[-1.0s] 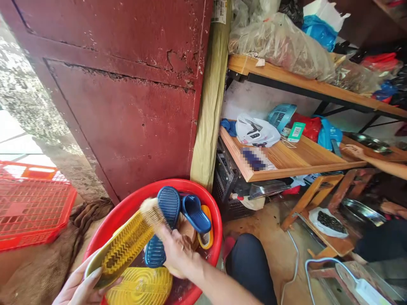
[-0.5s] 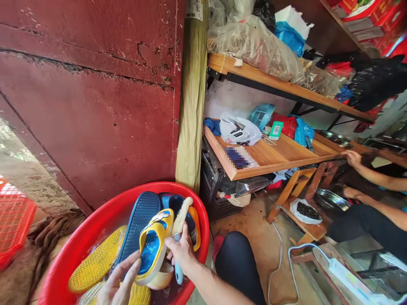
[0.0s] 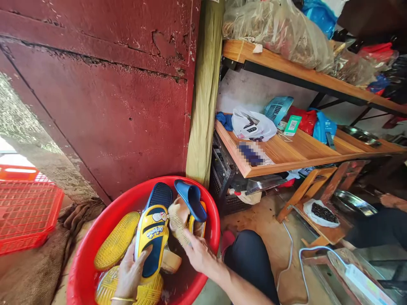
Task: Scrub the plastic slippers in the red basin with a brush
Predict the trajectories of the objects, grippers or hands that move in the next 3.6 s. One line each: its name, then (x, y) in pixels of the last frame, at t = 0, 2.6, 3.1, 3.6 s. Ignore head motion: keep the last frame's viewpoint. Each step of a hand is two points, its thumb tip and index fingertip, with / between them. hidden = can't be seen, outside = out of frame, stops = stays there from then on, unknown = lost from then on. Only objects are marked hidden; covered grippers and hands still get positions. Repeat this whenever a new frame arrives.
scrub brush with light blue handle: (180, 227) (155, 224) (167, 217) (145, 235)
yellow slipper with blue insole: (153, 241) (148, 249) stops
left hand: (151, 246)/(147, 241) (147, 247)/(148, 236) (135, 243)/(137, 237) unknown
right hand: (188, 244)/(182, 226) (175, 236)/(167, 222) (177, 238)/(171, 224) (171, 242)/(165, 225)

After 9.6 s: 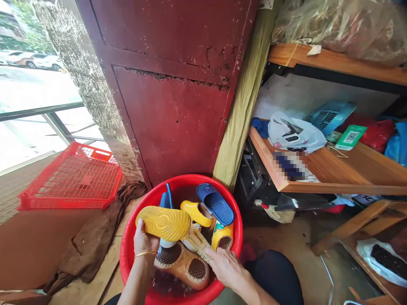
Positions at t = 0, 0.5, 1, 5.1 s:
scrub brush with light blue handle: (198, 243) (195, 236) (197, 210) (186, 228)
yellow slipper with blue insole: hidden (152, 228) (152, 228) (160, 243)
yellow clog with ridged sole: (164, 223) (179, 236) (177, 236) (180, 205)
left hand: (145, 219)/(153, 213) (166, 223)/(176, 230) (170, 230)/(174, 227) (158, 240)/(153, 239)
right hand: (212, 262)/(202, 249) (197, 244)/(193, 231) (200, 226)/(196, 215) (194, 242)/(188, 228)

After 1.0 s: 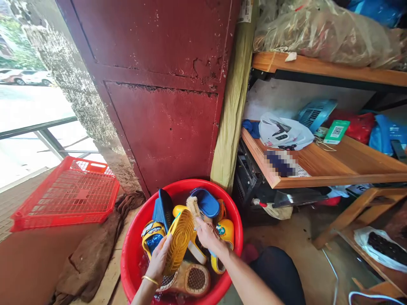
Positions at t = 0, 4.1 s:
scrub brush with light blue handle: (197, 214) (187, 233)
yellow slipper with blue insole: (153, 237) (161, 249)
yellow clog with ridged sole: (179, 241) (180, 211)
left hand: (171, 236)/(175, 233) (160, 247)/(154, 247)
right hand: (200, 230)/(196, 219) (196, 246)/(189, 233)

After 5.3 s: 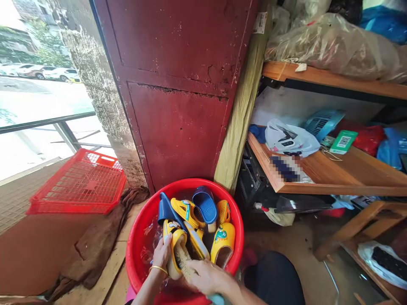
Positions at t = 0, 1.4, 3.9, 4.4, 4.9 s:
scrub brush with light blue handle: (187, 264) (206, 248) (228, 234) (231, 240) (225, 235)
yellow clog with ridged sole: (174, 246) (180, 232) (181, 217) stops
left hand: (174, 235)/(173, 238) (178, 222)/(178, 215) (183, 254)/(185, 246) (192, 290)/(190, 263) (199, 278)/(190, 259)
right hand: (192, 280)/(187, 281) (215, 275)/(205, 257) (231, 248)/(228, 238) (233, 251)/(227, 239) (231, 255)/(224, 241)

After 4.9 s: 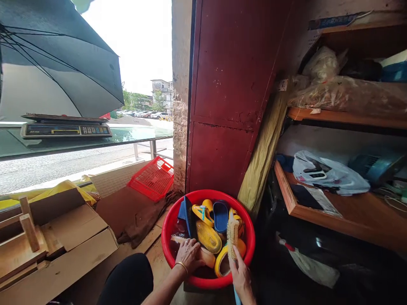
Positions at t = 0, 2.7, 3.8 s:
scrub brush with light blue handle: (232, 239) (212, 219) (217, 225)
beige slipper with brown tread: (197, 253) (193, 216) (201, 225)
left hand: (203, 265)/(200, 248) (191, 223)/(190, 218) (197, 238)/(195, 228)
right hand: (233, 257)/(231, 246) (213, 242)/(212, 226) (220, 237)/(216, 232)

